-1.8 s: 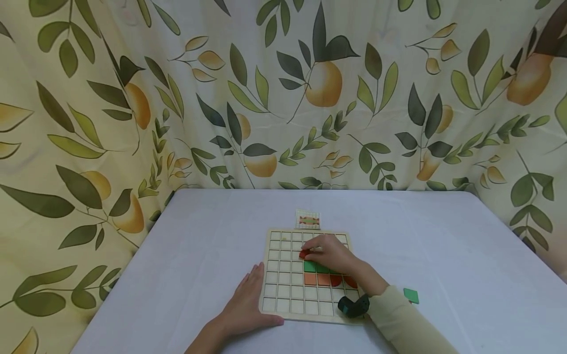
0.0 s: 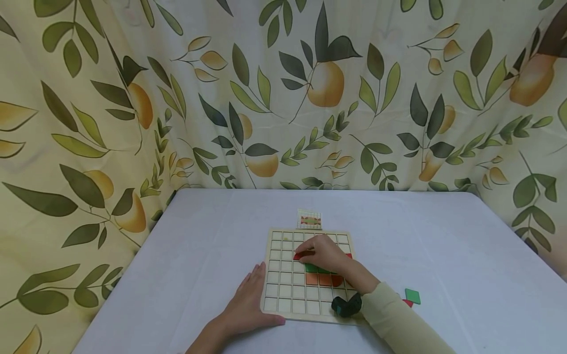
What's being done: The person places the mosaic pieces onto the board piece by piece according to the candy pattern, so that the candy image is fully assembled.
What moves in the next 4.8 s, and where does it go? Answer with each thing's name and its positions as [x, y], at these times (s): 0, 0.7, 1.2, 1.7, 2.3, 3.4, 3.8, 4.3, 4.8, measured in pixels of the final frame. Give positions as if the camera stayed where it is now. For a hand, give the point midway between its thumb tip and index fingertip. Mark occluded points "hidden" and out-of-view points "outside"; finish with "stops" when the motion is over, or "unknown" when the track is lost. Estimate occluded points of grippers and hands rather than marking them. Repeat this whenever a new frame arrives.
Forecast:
green square tile: [412, 296] [412, 296] hidden hidden hidden [412, 295] [411, 292] [384, 283] [363, 277]
right hand: [306, 257] [323, 267] [355, 276] [376, 281] [399, 286] [421, 297] [420, 293] [392, 283] [371, 277]

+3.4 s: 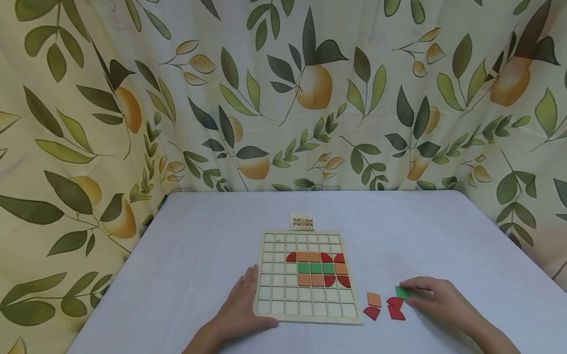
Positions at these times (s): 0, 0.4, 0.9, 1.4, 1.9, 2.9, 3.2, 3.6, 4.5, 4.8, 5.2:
green square tile: [402, 292] [401, 289] [374, 281] [354, 276] [334, 273] [305, 270] [299, 268] [293, 268] stops
right hand: [411, 293] [410, 290] [383, 281] [362, 276] [342, 273] [315, 270] [308, 268] [302, 268] [299, 268] [301, 267] [313, 267]

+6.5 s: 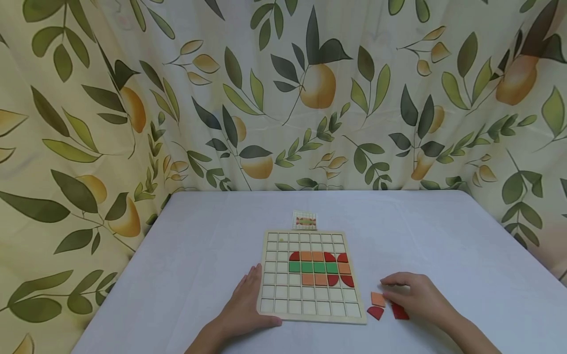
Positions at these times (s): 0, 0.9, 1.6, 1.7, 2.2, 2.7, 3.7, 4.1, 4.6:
red quarter-circle tile: hidden [403, 293] [401, 290] [402, 288] [402, 285] [398, 281] [356, 274] [335, 272] [313, 273]
right hand: [390, 289] [406, 297] [408, 290] [409, 288] [408, 285] [407, 284] [365, 275] [344, 273] [321, 275]

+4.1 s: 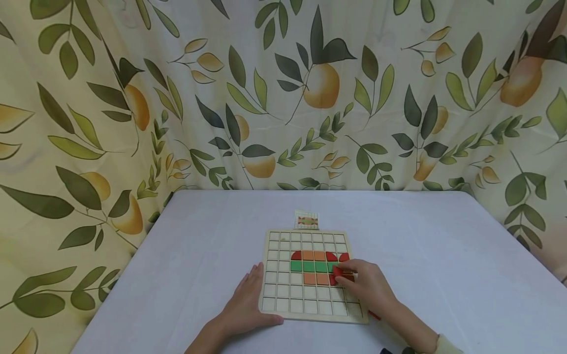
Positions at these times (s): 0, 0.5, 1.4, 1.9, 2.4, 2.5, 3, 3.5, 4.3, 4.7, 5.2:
red quarter-circle tile: [338, 271] [315, 273] [299, 277] stops
red quarter-circle tile: [401, 313] [401, 313] [401, 313] [401, 313] [401, 313] [401, 313] [401, 313] [401, 313] [400, 311] [400, 311] [397, 300]
right hand: [346, 273] [323, 275] [306, 277] [305, 279] [305, 279] [305, 278] [310, 279] [337, 284] [386, 295] [398, 309] [400, 302]

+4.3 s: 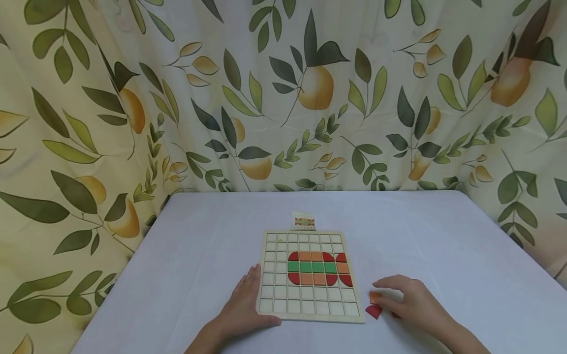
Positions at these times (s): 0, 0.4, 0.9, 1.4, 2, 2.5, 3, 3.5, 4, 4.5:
red quarter-circle tile: [396, 309] [395, 309] [393, 299] [392, 299] [387, 290] [363, 277] [337, 269] [318, 266] [305, 257] [291, 251]
right hand: [382, 294] [394, 307] [396, 300] [399, 300] [395, 290] [371, 277] [344, 268] [326, 265] [312, 257] [300, 249]

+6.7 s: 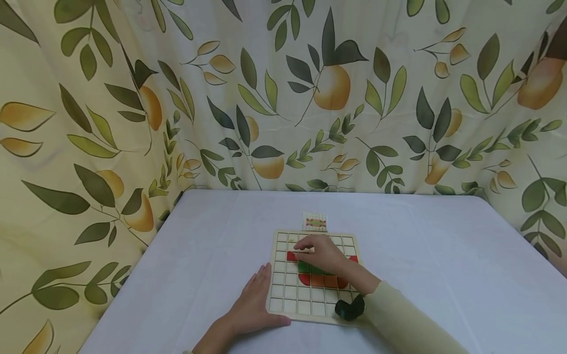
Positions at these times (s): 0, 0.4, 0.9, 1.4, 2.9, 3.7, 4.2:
orange square tile: [388, 305] [388, 305] [388, 305] [388, 305] [388, 300] [363, 290] [347, 281]
right hand: [304, 253] [328, 267] [355, 279] [374, 284] [396, 302] [372, 291] [355, 281]

